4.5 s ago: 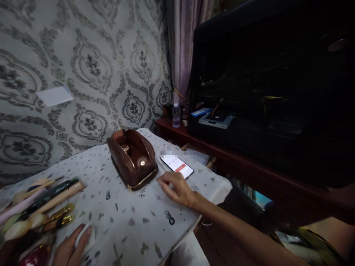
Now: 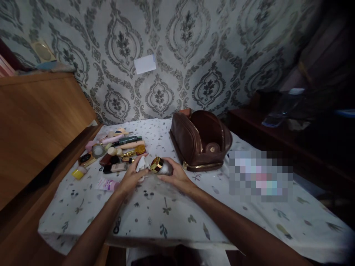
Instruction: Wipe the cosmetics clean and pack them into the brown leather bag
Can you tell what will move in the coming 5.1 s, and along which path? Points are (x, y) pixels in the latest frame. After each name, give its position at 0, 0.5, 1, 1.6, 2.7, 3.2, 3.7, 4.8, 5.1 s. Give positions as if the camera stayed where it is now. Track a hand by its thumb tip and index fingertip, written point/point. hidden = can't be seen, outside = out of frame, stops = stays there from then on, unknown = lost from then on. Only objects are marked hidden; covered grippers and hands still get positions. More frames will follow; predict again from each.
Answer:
white wipe pad: (141, 166) (144, 177) (144, 174) hidden (151, 181) (144, 175) hidden (146, 174) (146, 175)
frosted glass jar with gold lid: (162, 166) (158, 176) (156, 175) (161, 175) (158, 181) (155, 182) (157, 175) stops
left hand: (149, 168)/(147, 154) (148, 168)/(152, 158) (146, 166)/(154, 162) (162, 179)/(162, 162) (151, 168)/(154, 174) (150, 164)/(149, 168) unknown
right hand: (157, 176)/(158, 161) (158, 188)/(152, 170) (154, 186)/(151, 170) (156, 183)/(154, 167) (157, 190)/(151, 173) (155, 192)/(149, 172) (154, 185)/(155, 165) (154, 187)/(152, 169) (154, 186)/(152, 169)

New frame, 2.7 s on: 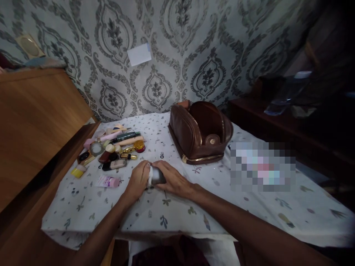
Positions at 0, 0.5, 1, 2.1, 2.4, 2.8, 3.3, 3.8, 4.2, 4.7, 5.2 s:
white wipe pad: (150, 176) (143, 170) hidden (144, 169) (144, 170) (147, 170) (147, 168) (149, 167) (142, 167) (153, 171) (144, 172)
frosted glass jar with gold lid: (157, 176) (154, 177) (156, 169) (155, 172) (155, 171) (157, 169) (157, 169) (155, 176) (154, 174) (159, 167) (155, 168)
left hand: (149, 163)/(153, 169) (148, 160)/(147, 163) unknown
right hand: (156, 184)/(150, 168) (154, 187)/(147, 167) (153, 180)/(153, 160) (154, 182)/(150, 164) (153, 181)/(150, 164) (154, 179)/(153, 163) (153, 180)/(153, 162) (152, 187)/(148, 167) (152, 186)/(149, 165) (153, 177)/(154, 161) (160, 175)/(155, 161)

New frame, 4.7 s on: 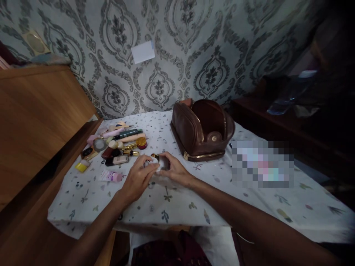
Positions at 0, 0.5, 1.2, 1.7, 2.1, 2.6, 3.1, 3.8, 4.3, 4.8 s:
white wipe pad: (156, 166) (147, 166) (155, 160) (149, 159) (149, 157) (147, 157) (152, 158) (149, 162) stops
left hand: (154, 168)/(161, 165) (143, 168)/(148, 169) (149, 168)/(156, 170) (151, 158)/(155, 155) (151, 158)/(154, 154) (146, 157)/(151, 154) (147, 167)/(156, 152) (144, 162)/(153, 162) (146, 162)/(155, 159) (143, 162)/(153, 162)
right hand: (155, 172)/(157, 157) (162, 169)/(157, 157) (157, 177)/(154, 159) (161, 164)/(160, 154) (161, 162)/(160, 153) (159, 163)/(158, 155) (158, 165)/(156, 153) (163, 159)/(159, 151) (161, 163)/(156, 153) (162, 158)/(159, 152)

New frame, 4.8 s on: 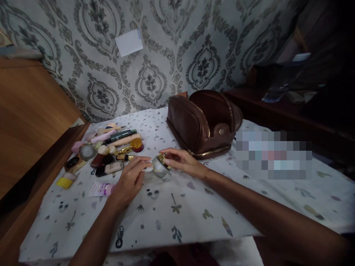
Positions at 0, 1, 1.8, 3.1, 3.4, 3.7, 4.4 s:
left hand: (141, 169)/(154, 167) (143, 169)/(156, 168) (144, 168)/(157, 165) (149, 170)/(154, 166) (148, 167)/(155, 159) (151, 170)/(159, 164) (147, 167)/(154, 164)
right hand: (163, 161)/(158, 154) (163, 164)/(156, 153) (162, 168)/(155, 152) (162, 169)/(156, 152) (161, 170)/(156, 152) (162, 169)/(157, 152) (164, 166)/(158, 151)

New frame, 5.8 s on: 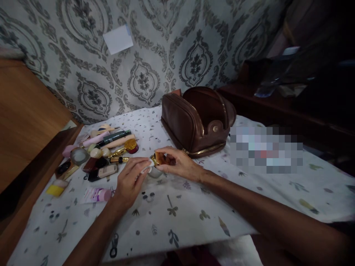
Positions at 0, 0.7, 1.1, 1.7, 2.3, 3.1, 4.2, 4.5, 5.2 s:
white wipe pad: (148, 168) (142, 166) (155, 161) (146, 165) (154, 166) (153, 169) (153, 167) (147, 167) (154, 168)
frosted glass jar with gold lid: (156, 166) (154, 163) (157, 163) (154, 158) (159, 166) (158, 168) (157, 168) (156, 164) (157, 168)
left hand: (147, 169)/(152, 163) (142, 168)/(147, 163) (151, 167)/(159, 162) (143, 168)/(150, 164) (150, 170)/(158, 167) (149, 172)/(157, 168) (148, 173)/(156, 169) (144, 171)/(151, 167) (149, 176)/(157, 171)
right hand: (157, 168)/(153, 153) (159, 165)/(152, 150) (159, 165)/(152, 150) (160, 162)/(154, 148) (159, 164)/(154, 155) (159, 168)/(153, 158) (158, 172)/(150, 154) (159, 164)/(152, 151) (157, 170)/(156, 162)

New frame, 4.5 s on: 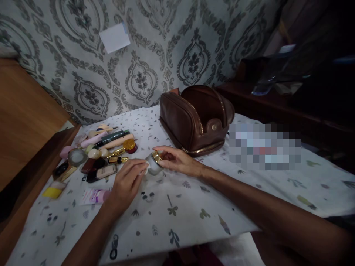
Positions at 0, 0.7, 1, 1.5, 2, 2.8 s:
white wipe pad: (146, 167) (153, 168) (146, 168) (147, 168) (144, 167) (143, 166)
left hand: (144, 171)/(150, 167) (148, 176)/(156, 171) (143, 171)/(150, 167) (143, 172)/(149, 167) (142, 169)/(147, 164) (142, 170)/(148, 164)
right hand: (158, 164)/(151, 150) (156, 170)/(155, 162) (157, 163)/(152, 151) (157, 172)/(151, 154) (157, 166)/(153, 154) (157, 166)/(152, 154)

